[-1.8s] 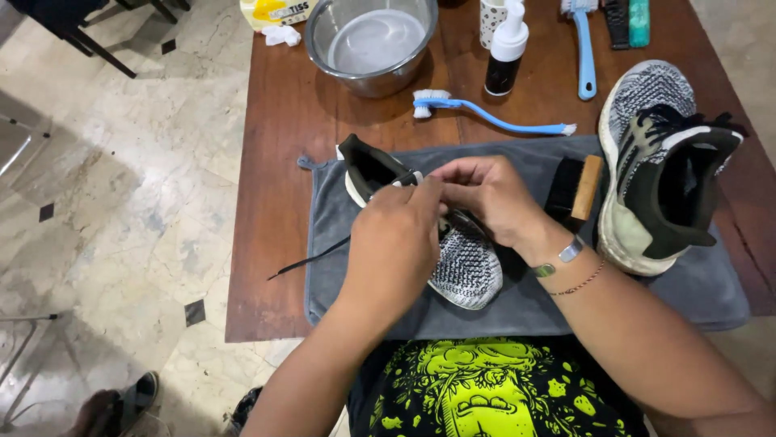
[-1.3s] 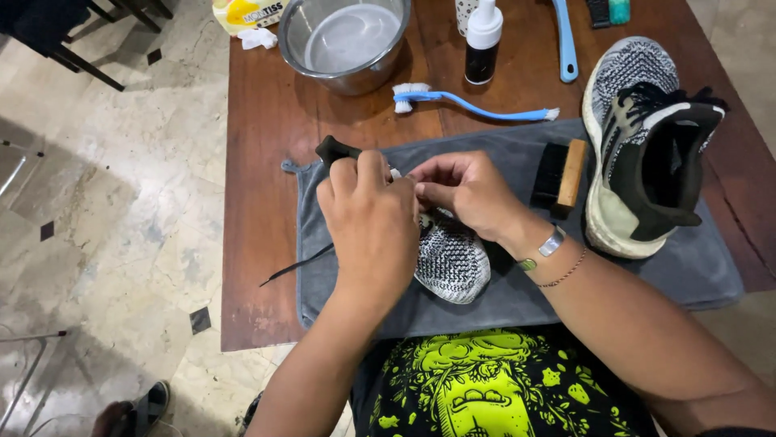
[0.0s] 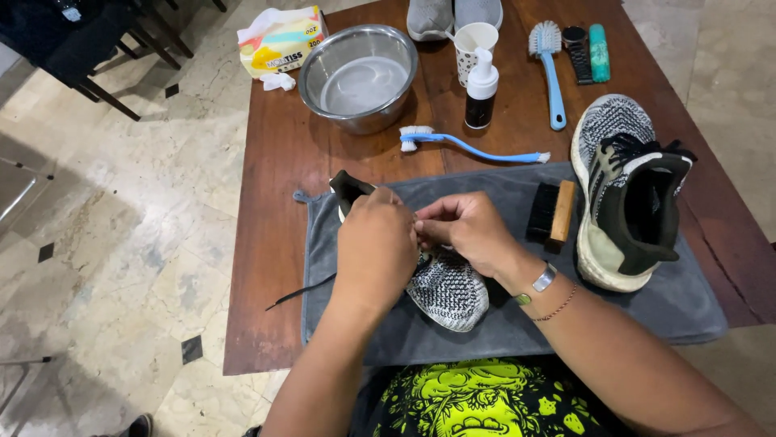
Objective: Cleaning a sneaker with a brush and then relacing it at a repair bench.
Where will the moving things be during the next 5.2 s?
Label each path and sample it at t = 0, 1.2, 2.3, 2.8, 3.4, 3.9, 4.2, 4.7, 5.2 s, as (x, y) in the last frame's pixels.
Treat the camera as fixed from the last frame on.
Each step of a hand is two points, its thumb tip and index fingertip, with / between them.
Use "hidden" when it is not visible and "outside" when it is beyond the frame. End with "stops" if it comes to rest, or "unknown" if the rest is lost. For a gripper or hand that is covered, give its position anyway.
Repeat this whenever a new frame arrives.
black and white knit sneaker: (424, 267) (422, 265) (423, 266) (418, 269) (409, 263) (408, 264) (415, 256) (415, 260) (391, 284)
black shoelace: (427, 246) (414, 254) (424, 234) (482, 176) (466, 184) (469, 181) (463, 200) (411, 247) (391, 267)
left hand: (409, 231)/(404, 229) (405, 224)/(403, 223) (410, 221)/(408, 200) (402, 223)/(399, 211) (391, 249)/(400, 204) (379, 250)/(388, 207) (389, 246)/(380, 202) (376, 242)/(376, 252) (327, 275)/(319, 293)
right hand: (414, 227)/(413, 218) (413, 229)/(413, 222) (432, 203)/(429, 208) (677, 127)/(692, 108) (640, 69)/(641, 70) (657, 40)/(653, 49) (531, 125)/(524, 90) (416, 223)/(417, 216) (435, 234)/(443, 245)

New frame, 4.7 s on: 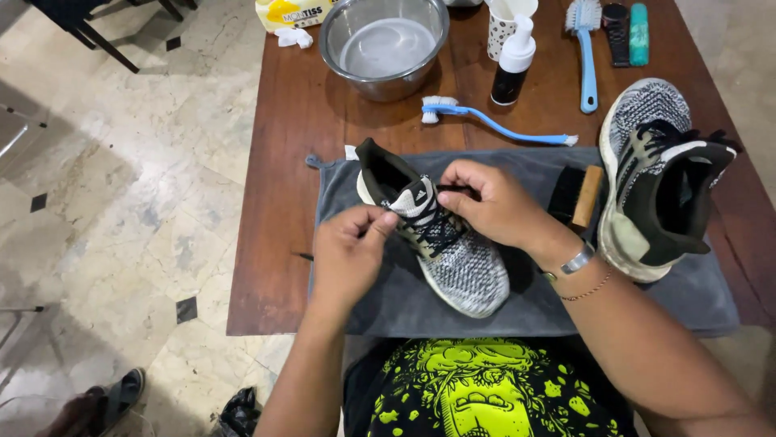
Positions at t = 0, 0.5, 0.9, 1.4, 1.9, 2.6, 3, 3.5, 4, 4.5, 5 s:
black and white knit sneaker: (436, 233) (411, 256) (418, 271) stops
black shoelace: (430, 221) (410, 239) (414, 238) (422, 280) (413, 228) (409, 239) (415, 240) (413, 244) (414, 249) stops
left hand: (395, 212)/(395, 223) (343, 242)/(333, 259) (315, 339)/(332, 336) (393, 253)/(424, 224) (342, 226)/(342, 231) (355, 236)/(357, 243) (396, 238)/(409, 235) (406, 237)/(403, 239) (416, 246)/(404, 222) (417, 245)/(409, 250) (411, 240)/(404, 242)
right hand: (437, 197)/(438, 190) (458, 209)/(465, 221) (567, 209)/(504, 200) (415, 263)/(414, 279) (448, 193)/(447, 207) (435, 238)/(434, 221) (433, 227)/(427, 228) (424, 230)/(419, 222) (406, 244)/(411, 238) (409, 226)/(415, 217) (417, 234)/(410, 240)

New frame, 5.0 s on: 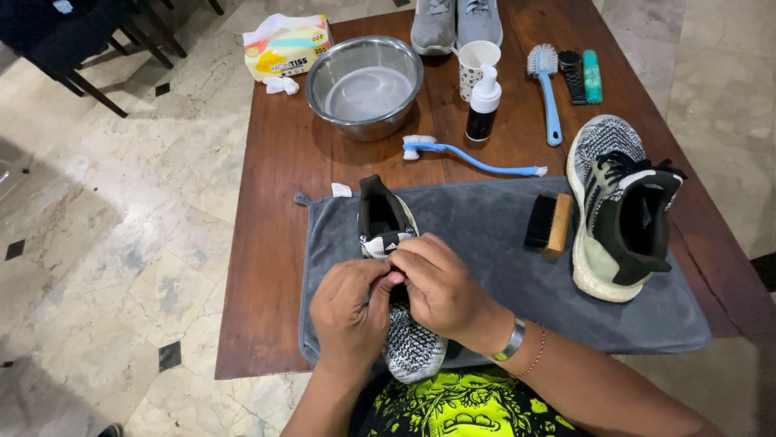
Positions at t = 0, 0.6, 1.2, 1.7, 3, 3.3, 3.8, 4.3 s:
black and white knit sneaker: (404, 301) (404, 301) (404, 301) (404, 301) (384, 235) (352, 225) (370, 244) (380, 235)
black shoelace: (398, 282) (397, 280) (391, 272) (392, 273) (380, 218) (342, 210) (365, 231) (378, 228)
wooden brush with black bristles: (548, 225) (548, 225) (548, 225) (548, 225) (548, 225) (552, 214) (524, 228) (636, 296)
left hand: (395, 269)/(389, 272) (390, 271)/(383, 281) (376, 257)/(367, 271) (376, 259)/(363, 268) (388, 226)/(356, 210) (334, 214)/(301, 215) (370, 257)/(322, 255) (365, 257)/(339, 266)
right hand: (400, 264)/(394, 270) (390, 278)/(395, 279) (399, 257)/(411, 267) (406, 247)/(415, 250) (509, 255)/(500, 226) (524, 261)/(517, 237) (532, 245)/(535, 243) (592, 291)/(617, 233)

